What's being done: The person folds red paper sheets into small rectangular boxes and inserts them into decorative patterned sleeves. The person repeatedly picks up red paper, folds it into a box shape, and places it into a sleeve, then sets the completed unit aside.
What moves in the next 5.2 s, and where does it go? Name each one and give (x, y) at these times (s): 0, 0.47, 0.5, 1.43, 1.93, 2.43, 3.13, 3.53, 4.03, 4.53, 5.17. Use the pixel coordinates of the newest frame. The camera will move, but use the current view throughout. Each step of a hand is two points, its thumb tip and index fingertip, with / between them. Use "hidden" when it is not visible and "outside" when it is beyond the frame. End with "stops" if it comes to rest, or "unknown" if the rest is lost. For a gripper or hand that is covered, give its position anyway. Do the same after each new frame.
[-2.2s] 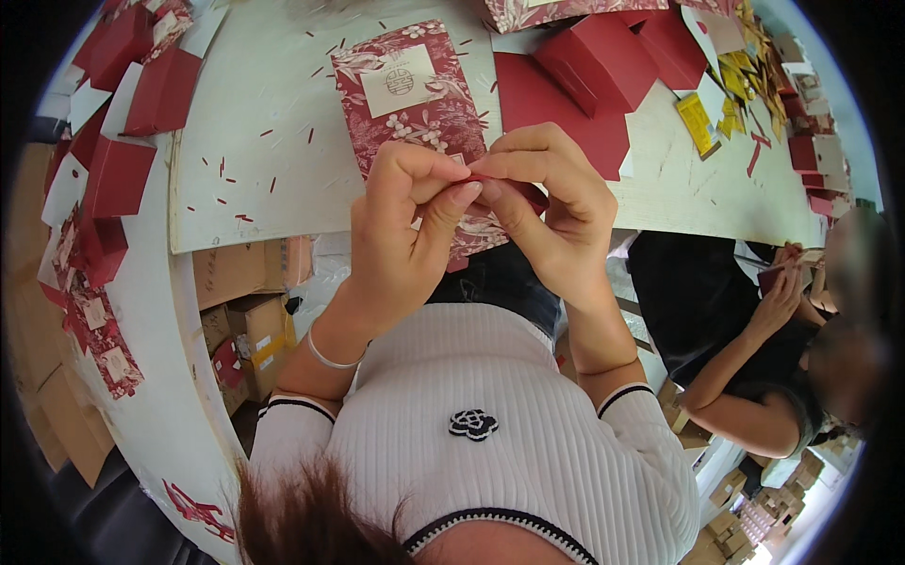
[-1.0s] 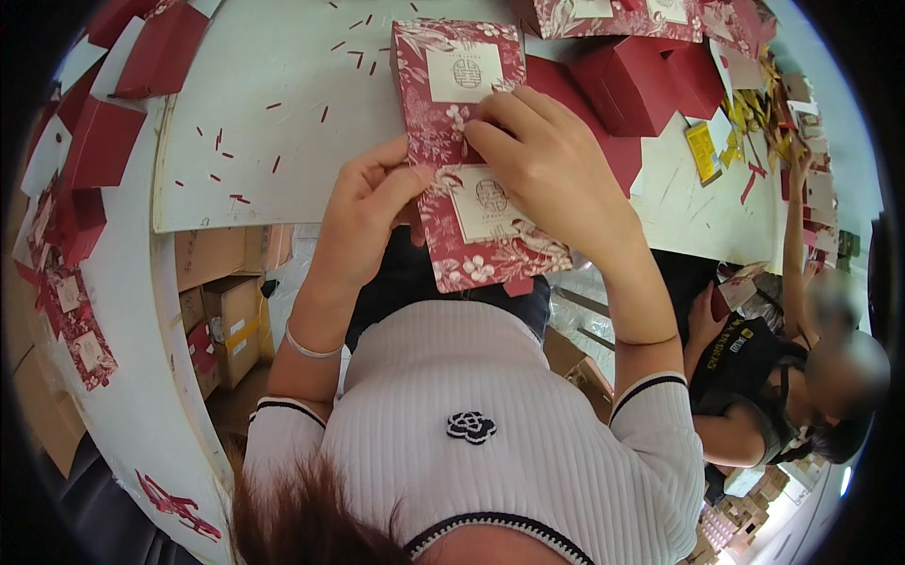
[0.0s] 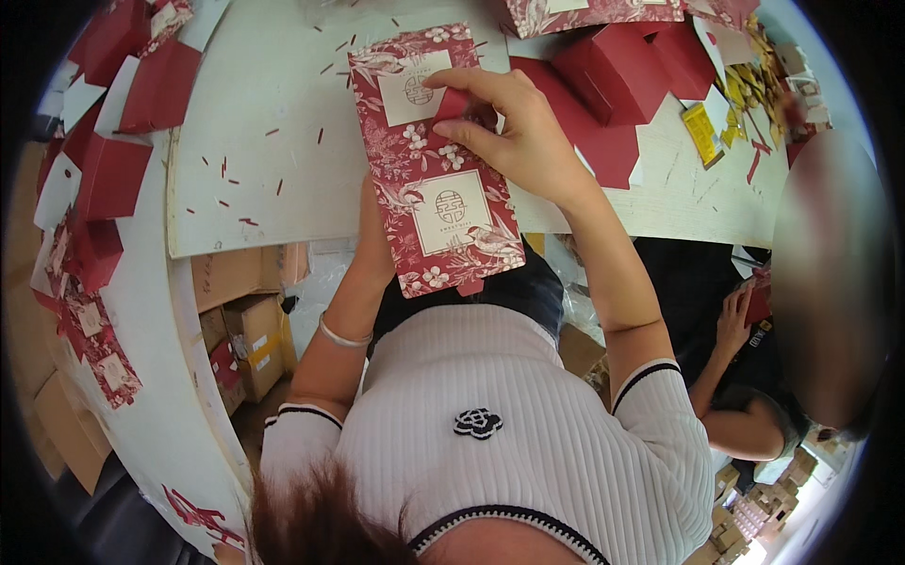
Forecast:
red floral gift box: (436, 162) (424, 213) (435, 212) hidden hidden hidden hidden hidden hidden hidden hidden
red ribbon handle: (454, 107) (442, 92) (447, 93) hidden hidden hidden hidden hidden hidden hidden hidden
red floral gift box: (580, 130) (580, 130) (580, 130) (580, 130) (534, 162) (509, 165) (386, 2) (503, 124) (538, 194) (553, 178) (554, 113)
folded red box: (612, 73) (612, 73) (612, 73) (612, 73) (682, 101) (695, 68) (705, 34) stops
floral gift box with ribbon: (594, 11) (594, 11) (594, 11) (594, 11) (594, 11) (594, 11) outside (573, 16) stops
left hand: (421, 171)/(435, 161) (331, 166)/(332, 137) (322, 158)/(327, 128) (411, 155)/(412, 135) (539, 212)/(544, 139) (508, 167)/(509, 97) (410, 21)/(425, 13) (470, 106)/(449, 64) (493, 128)/(452, 30) (516, 269)/(529, 137) (529, 129)/outside
right hand: (448, 128)/(433, 85) (488, 60)/(454, 6) (521, 44)/outside (633, 93)/(672, 57) (764, 137)/(697, 64) unknown

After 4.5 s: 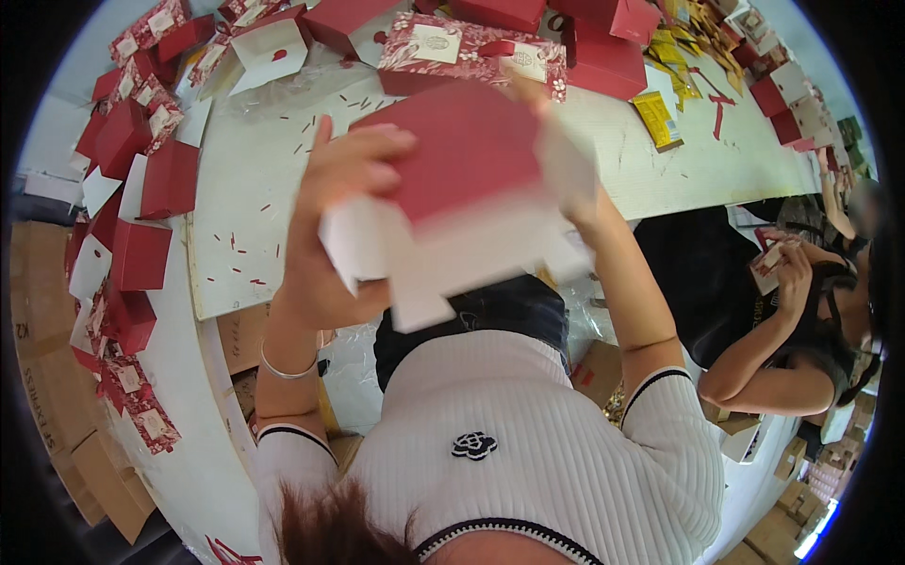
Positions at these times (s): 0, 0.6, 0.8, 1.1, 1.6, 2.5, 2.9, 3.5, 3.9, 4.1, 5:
red floral gift box: (455, 191) (431, 141) (454, 154) (440, 167) (421, 171) (412, 146) (423, 171) (436, 193) (386, 238) (395, 91) (395, 91)
floral gift box with ribbon: (471, 54) (471, 54) (471, 54) (471, 54) (471, 54) (471, 54) (471, 54) (471, 54) (471, 54) (475, 39) (572, 74)
red box with white flap: (269, 48) (269, 48) (269, 48) (269, 48) (269, 48) (269, 48) (269, 48) (269, 48) (269, 48) (269, 48) (327, 17)
left hand: (426, 268)/(381, 166) (373, 161)/(322, 74) (356, 188)/(333, 73) (372, 183)/(335, 88) (347, 172)/(331, 147) (381, 160)/(374, 130) (455, 262)/(450, 251) (326, 204)/(308, 162) (358, 243)/(377, 241) (349, 206)/(356, 250) (297, 40)/(295, 16)
right hand: (533, 103)/(504, 76) (487, 149)/(517, 53) (496, 153)/(523, 62) (483, 172)/(492, 81) (473, 174)/(465, 95) (436, 154)/(417, 115) (463, 144)/(449, 104) (466, 161)/(448, 138) (447, 175)/(402, 148) (418, 92)/(385, 72) (434, 13)/(441, 11)

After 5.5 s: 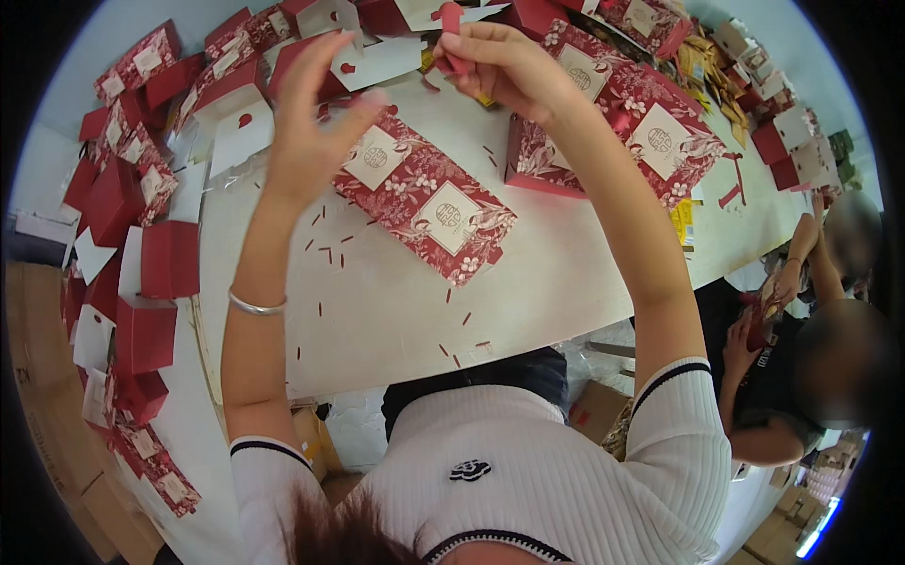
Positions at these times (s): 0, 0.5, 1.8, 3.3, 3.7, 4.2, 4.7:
red floral gift box: (417, 191) (417, 191) (417, 191) (417, 191) (417, 191) (450, 256) (460, 308)
red ribbon handle: (452, 40) (607, 211) (500, 322) (479, 315) (484, 308) (509, 230) (486, 314)
left hand: (374, 97)/(352, 47) (462, 310)/(480, 285) (471, 317)/(478, 306) (471, 321)/(460, 283) (449, 295)/(447, 293) (451, 265)/(459, 251) (470, 345)/(459, 347)
right hand: (447, 41)/(435, 58) (631, 206)/(609, 189) (541, 317)/(528, 297) (483, 317)/(480, 307) (500, 303)/(495, 299) (510, 230)/(505, 229) (493, 309)/(489, 309)

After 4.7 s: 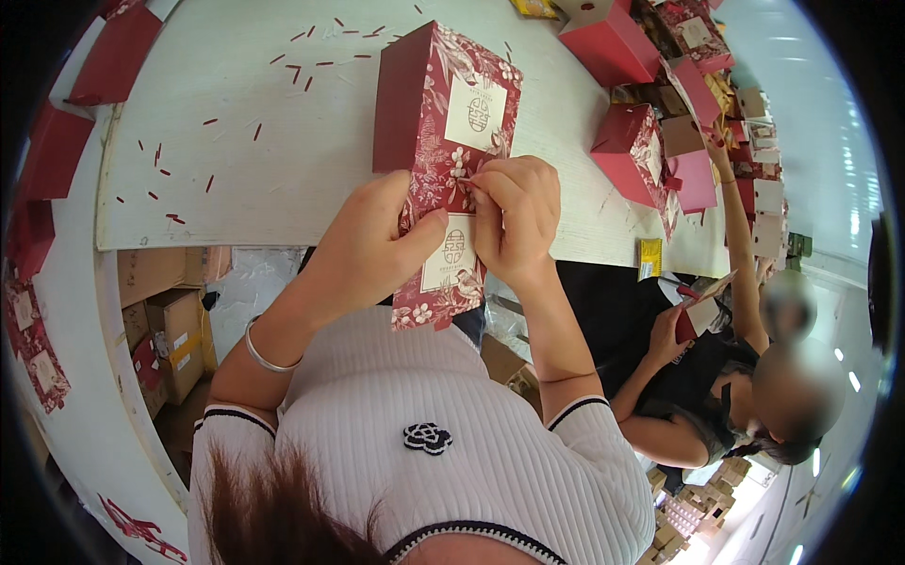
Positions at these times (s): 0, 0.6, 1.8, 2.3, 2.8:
red floral gift box: (445, 162) (456, 168) (456, 175) (464, 178) (384, 157)
red ribbon handle: (468, 184) (475, 189) (490, 168) (485, 154) (355, 75)
left hand: (437, 214)/(418, 217) (442, 207)/(428, 211) (436, 185)/(443, 186) (414, 197)/(417, 183) (332, 117)/(337, 95)
right hand: (473, 185)/(480, 175) (482, 204)/(487, 178) (484, 175)/(489, 146) (485, 158)/(480, 125) (525, 250)/(510, 61)

